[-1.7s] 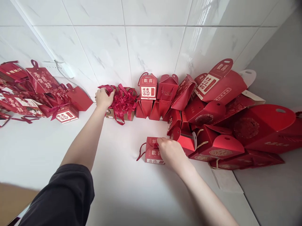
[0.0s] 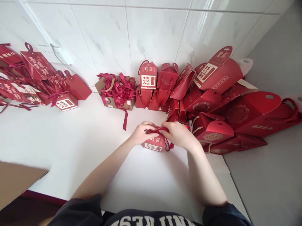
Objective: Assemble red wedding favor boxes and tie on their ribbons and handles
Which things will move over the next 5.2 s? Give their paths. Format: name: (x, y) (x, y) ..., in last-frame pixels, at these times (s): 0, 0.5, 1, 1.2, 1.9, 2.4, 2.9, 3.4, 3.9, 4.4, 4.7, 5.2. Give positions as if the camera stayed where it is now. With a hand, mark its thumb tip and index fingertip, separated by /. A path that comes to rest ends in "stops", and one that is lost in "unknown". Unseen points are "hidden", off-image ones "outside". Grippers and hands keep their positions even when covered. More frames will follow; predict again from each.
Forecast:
small red favor box with cord handle: (154, 141) (155, 139) (156, 142) (156, 142) (151, 142) (143, 139) (154, 152) (147, 148) (148, 149) (150, 147) (152, 146) (153, 145)
crimson satin ribbon: (157, 131) (162, 128) (162, 118) (164, 115) (166, 113) (154, 111) (154, 115) (155, 116) (157, 114) (162, 116) (162, 115) (162, 113)
left hand: (159, 135)/(158, 132) (159, 136)/(157, 137) (159, 139)/(157, 139) (159, 139)/(157, 139) (154, 138)/(153, 140) (143, 132)/(151, 128) (149, 138)/(152, 133) (150, 141)/(153, 137) (152, 141)/(154, 141) (156, 136)/(153, 134) (154, 138)/(153, 137) (159, 136)/(150, 139)
right hand: (162, 129)/(165, 134) (164, 120)/(166, 128) (172, 97)/(163, 96) (168, 104)/(170, 90) (170, 105)/(179, 77) (153, 112)/(160, 74) (154, 104)/(159, 76) (154, 108)/(158, 82) (156, 105)/(160, 82) unknown

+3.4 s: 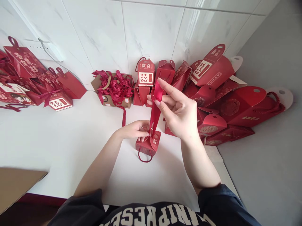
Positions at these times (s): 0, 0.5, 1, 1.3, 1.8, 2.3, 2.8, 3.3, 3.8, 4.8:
small red favor box with cord handle: (148, 143) (149, 144) (150, 143) (152, 141) (153, 140) (153, 140) (154, 139) (152, 140) (152, 140) (151, 136)
crimson satin ribbon: (156, 112) (157, 110) (161, 112) (162, 110) (162, 108) (165, 109) (154, 126) (154, 127) (156, 127) (154, 145)
left hand: (151, 136)/(153, 132) (153, 136)/(154, 137) (156, 131)/(153, 130) (154, 133)/(153, 133) (159, 131)/(150, 135) (157, 132)/(152, 137) (156, 133)/(150, 138) (153, 132)/(152, 137) (153, 132)/(151, 138) (150, 132)/(145, 129)

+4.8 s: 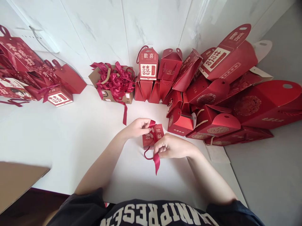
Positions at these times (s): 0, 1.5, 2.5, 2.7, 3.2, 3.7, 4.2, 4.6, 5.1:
small red favor box with cord handle: (153, 136) (153, 141) (152, 142) (153, 142) (152, 143) (153, 142) (154, 141) (153, 141) (148, 146)
crimson satin ribbon: (155, 146) (149, 138) (149, 137) (150, 137) (150, 136) (151, 135) (159, 132) (153, 133) (149, 135)
left hand: (152, 132)/(146, 129) (149, 133)/(151, 132) (150, 135)/(149, 136) (150, 136)/(149, 136) (149, 136)/(150, 135) (149, 135)/(149, 136) (151, 137)/(149, 136) (151, 136)/(149, 136) (148, 137)/(145, 138)
right hand: (157, 158)/(155, 161) (158, 132)/(153, 133) (159, 135)/(156, 133) (160, 134)/(158, 134) (160, 134)/(154, 132) (160, 131)/(153, 129) (186, 126)/(174, 119) (162, 135)/(162, 134) (157, 140)/(155, 133)

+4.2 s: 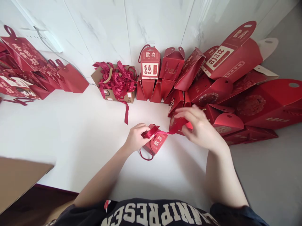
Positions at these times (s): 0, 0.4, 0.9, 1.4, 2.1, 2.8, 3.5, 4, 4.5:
small red favor box with cord handle: (155, 140) (154, 140) (150, 144) (150, 140) (149, 141) (151, 141) (151, 141) (149, 139) (148, 139)
crimson satin ribbon: (160, 131) (155, 132) (151, 133) (150, 133) (149, 137) (150, 137) (150, 138) (150, 135) (149, 134)
left hand: (152, 135)/(150, 135) (152, 135)/(150, 135) (149, 136)/(146, 137) (143, 132)/(144, 132) (131, 140)/(132, 141) (143, 136)/(147, 136) (146, 133)/(141, 142) (145, 133)/(140, 140) (141, 130)/(138, 138)
right hand: (188, 125)/(176, 118) (163, 134)/(163, 133) (158, 138)/(156, 132) (155, 132)/(153, 128) (158, 131)/(156, 128) (155, 135)/(161, 137) (155, 139)/(161, 144) (155, 134)/(159, 138) (157, 133)/(161, 137)

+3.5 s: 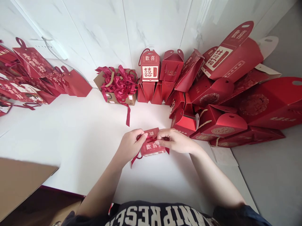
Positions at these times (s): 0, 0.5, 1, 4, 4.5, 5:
right hand: (156, 141)/(163, 145) (156, 136)/(160, 140) (158, 135)/(162, 139) (158, 135)/(161, 139) (161, 133)/(164, 137) (161, 138)/(165, 142)

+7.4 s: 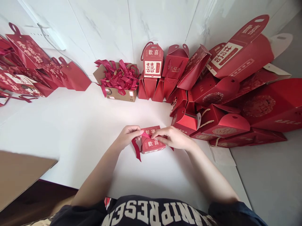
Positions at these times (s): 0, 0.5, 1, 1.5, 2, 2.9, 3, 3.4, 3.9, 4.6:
crimson satin ribbon: (147, 136) (150, 137) (152, 137) (150, 133) (152, 133) (151, 135) (151, 136) stops
left hand: (143, 131)/(139, 138) (140, 135)/(139, 139) (146, 134)/(139, 140) (139, 131)/(138, 136) (145, 132)/(145, 133) (147, 134)/(143, 142) (146, 134)/(142, 142) (141, 143)/(142, 148) (141, 139)/(140, 143) (145, 142)/(146, 145)
right hand: (157, 138)/(152, 140) (161, 136)/(167, 139) (161, 135)/(164, 137) (161, 133)/(163, 134) (160, 133)/(162, 135) (156, 132)/(163, 137) (157, 131)/(163, 137) (158, 132)/(166, 137) stops

